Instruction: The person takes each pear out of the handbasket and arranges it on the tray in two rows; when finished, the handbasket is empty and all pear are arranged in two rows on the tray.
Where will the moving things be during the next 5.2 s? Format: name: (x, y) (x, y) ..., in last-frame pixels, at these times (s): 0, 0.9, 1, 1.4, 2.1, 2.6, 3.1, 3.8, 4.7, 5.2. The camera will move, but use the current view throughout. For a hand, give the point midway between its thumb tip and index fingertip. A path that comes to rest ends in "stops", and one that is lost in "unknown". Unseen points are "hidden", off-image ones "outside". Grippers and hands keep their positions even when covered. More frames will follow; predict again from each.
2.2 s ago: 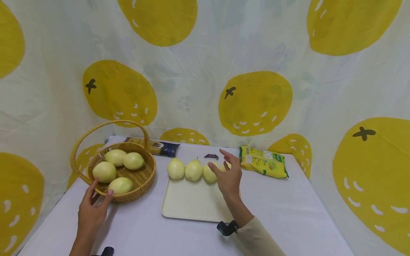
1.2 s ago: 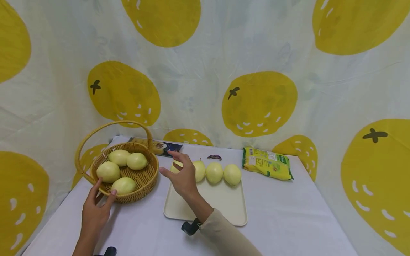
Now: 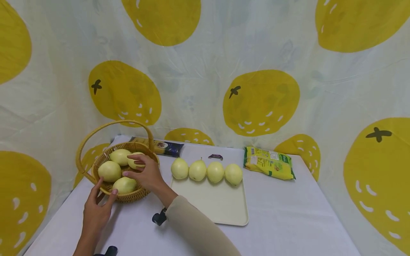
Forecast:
pale yellow pear: (125, 186) (125, 185) (125, 185) (125, 185) (124, 174) (129, 169) (148, 168) (170, 181) (175, 187) (176, 187)
right hand: (127, 165) (124, 181) (124, 182) (123, 183) (126, 170) (132, 166) (152, 165) (174, 178) (178, 184) (180, 184)

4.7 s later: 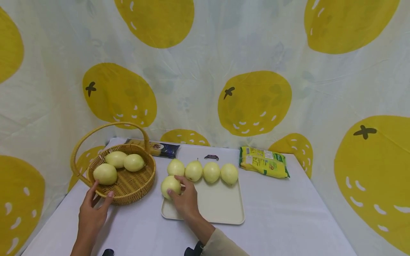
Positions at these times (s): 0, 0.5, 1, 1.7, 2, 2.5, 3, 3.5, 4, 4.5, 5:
pale yellow pear: (134, 163) (134, 163) (134, 163) (134, 163) (133, 163) (132, 162) (131, 164) (127, 171) (125, 175) (123, 170) (122, 170)
right hand: (174, 185) (177, 185) (167, 177) (138, 165) (131, 161) (128, 159) (130, 164) (128, 169) (124, 175) (123, 168) (123, 167)

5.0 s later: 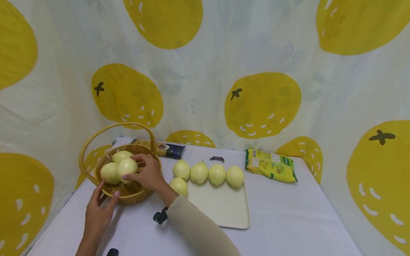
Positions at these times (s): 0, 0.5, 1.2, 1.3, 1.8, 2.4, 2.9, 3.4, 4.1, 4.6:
pale yellow pear: (127, 170) (138, 169) (166, 171) (171, 172) (190, 179) (197, 187) (197, 190) stops
right hand: (129, 167) (140, 167) (169, 170) (174, 170) (194, 176) (200, 184) (201, 187) (203, 184) (179, 170) (154, 168)

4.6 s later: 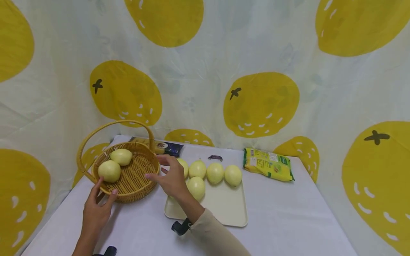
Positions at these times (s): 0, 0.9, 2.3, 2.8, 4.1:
pale yellow pear: (110, 171) (110, 171) (110, 174) (113, 174) (135, 168)
right hand: (152, 166) (117, 167) (110, 172) (112, 173) (136, 167)

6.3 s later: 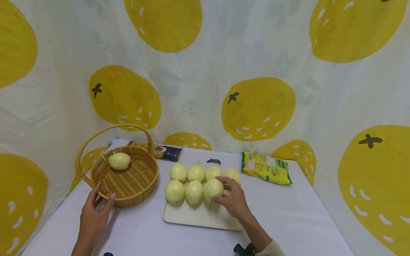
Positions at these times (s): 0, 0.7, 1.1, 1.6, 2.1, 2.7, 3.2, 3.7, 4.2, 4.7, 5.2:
pale yellow pear: (119, 161) (119, 161) (119, 161) (119, 161) (119, 161) (119, 161) (120, 161) (120, 161) (119, 162) (119, 165) (114, 178)
right hand: (217, 188) (217, 193) (214, 185) (189, 173) (163, 167) (134, 163) (122, 160) (122, 162) (122, 163) (123, 162) (113, 177)

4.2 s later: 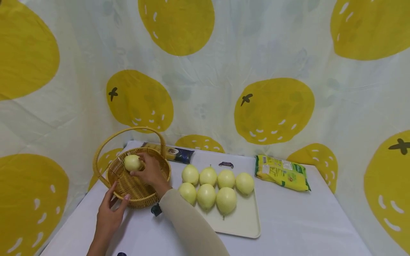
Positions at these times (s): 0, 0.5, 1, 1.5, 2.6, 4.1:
pale yellow pear: (133, 164) (133, 166) (128, 178) (127, 175) (155, 172) (212, 182)
right hand: (136, 164) (136, 163) (127, 178) (127, 175) (157, 171) (217, 180)

